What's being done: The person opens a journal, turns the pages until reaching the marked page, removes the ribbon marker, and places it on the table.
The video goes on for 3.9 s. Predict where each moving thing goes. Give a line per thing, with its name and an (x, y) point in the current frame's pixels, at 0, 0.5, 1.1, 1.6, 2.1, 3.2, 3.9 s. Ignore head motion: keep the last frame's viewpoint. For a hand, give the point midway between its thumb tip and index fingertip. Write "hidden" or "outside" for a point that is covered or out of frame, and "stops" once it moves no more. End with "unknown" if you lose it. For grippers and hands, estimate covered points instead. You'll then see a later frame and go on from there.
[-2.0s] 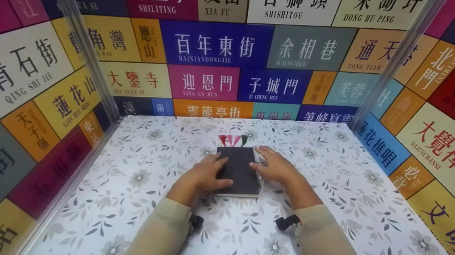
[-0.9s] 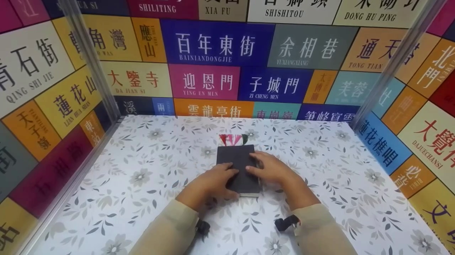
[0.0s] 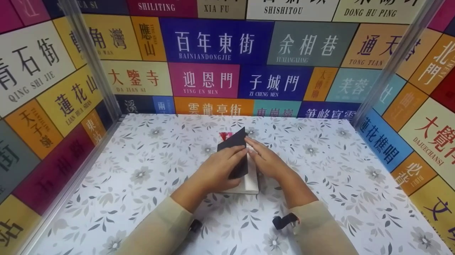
black journal with white pages: (237, 166) (235, 168) (229, 166) (223, 166) (219, 166) stops
left hand: (249, 161) (242, 151) (220, 152) (209, 156) (204, 162) (213, 170) (214, 172)
right hand: (251, 141) (246, 143) (243, 166) (246, 176) (247, 179) stops

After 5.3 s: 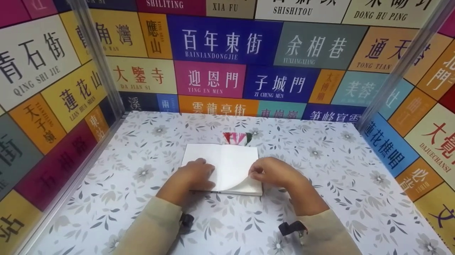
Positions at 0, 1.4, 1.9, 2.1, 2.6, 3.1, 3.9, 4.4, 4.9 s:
left hand: (219, 174) (226, 176) (226, 161) (226, 158) (227, 157) (228, 162) (227, 164) stops
right hand: (256, 174) (246, 155) (247, 162) (249, 169) (252, 180) (252, 181) (253, 183) stops

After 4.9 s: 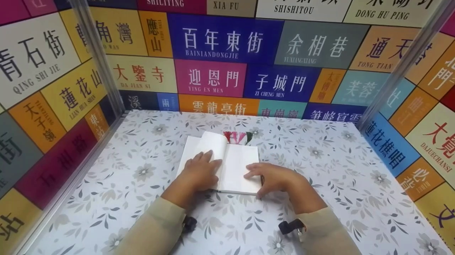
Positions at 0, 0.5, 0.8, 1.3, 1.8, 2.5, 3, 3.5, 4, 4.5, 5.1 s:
left hand: (224, 164) (223, 166) (223, 167) (224, 167) (231, 167) (232, 171) (231, 171) (230, 170) (229, 161) (227, 155) (229, 161)
right hand: (256, 184) (256, 183) (259, 183) (260, 177) (252, 162) (246, 155) (244, 155) (245, 154) (244, 154) (244, 155) (242, 158)

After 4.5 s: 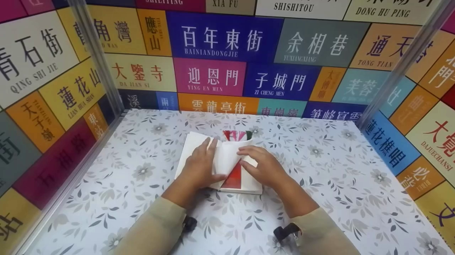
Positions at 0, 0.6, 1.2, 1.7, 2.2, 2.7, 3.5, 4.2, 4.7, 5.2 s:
red bookmark with pink tassel: (234, 175) (234, 175) (234, 175) (234, 175) (228, 166) (228, 165) (238, 166) (249, 167) (255, 167) (256, 167)
left hand: (226, 154) (228, 160) (227, 167) (227, 166) (222, 167) unknown
right hand: (243, 154) (242, 157) (238, 164) (236, 166) (232, 163) (230, 163) (238, 164) (248, 165) (254, 158) (259, 155)

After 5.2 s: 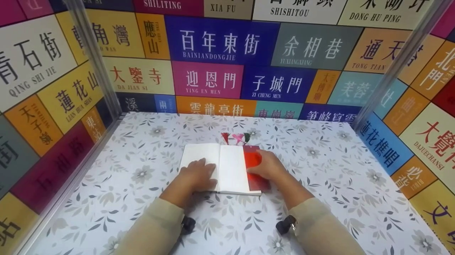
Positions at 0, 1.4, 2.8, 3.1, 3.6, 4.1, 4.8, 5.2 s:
red bookmark with pink tassel: (255, 168) (261, 164) (277, 170) (277, 170) (277, 164) stops
right hand: (257, 157) (274, 151) (285, 152) (278, 152) (264, 153) (255, 158) (249, 175) (250, 181)

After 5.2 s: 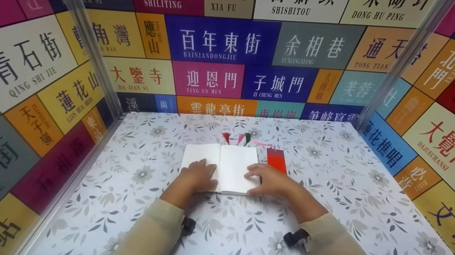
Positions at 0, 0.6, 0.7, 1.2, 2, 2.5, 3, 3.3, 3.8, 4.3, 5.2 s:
left hand: (220, 169) (220, 169) (220, 169) (221, 170) (227, 175) (226, 176) (226, 175) (226, 174) (226, 159) (225, 157) (227, 165)
right hand: (251, 182) (254, 179) (255, 178) (254, 168) (250, 160) (250, 159) (250, 159) (250, 160) (247, 167) (248, 174) (252, 185)

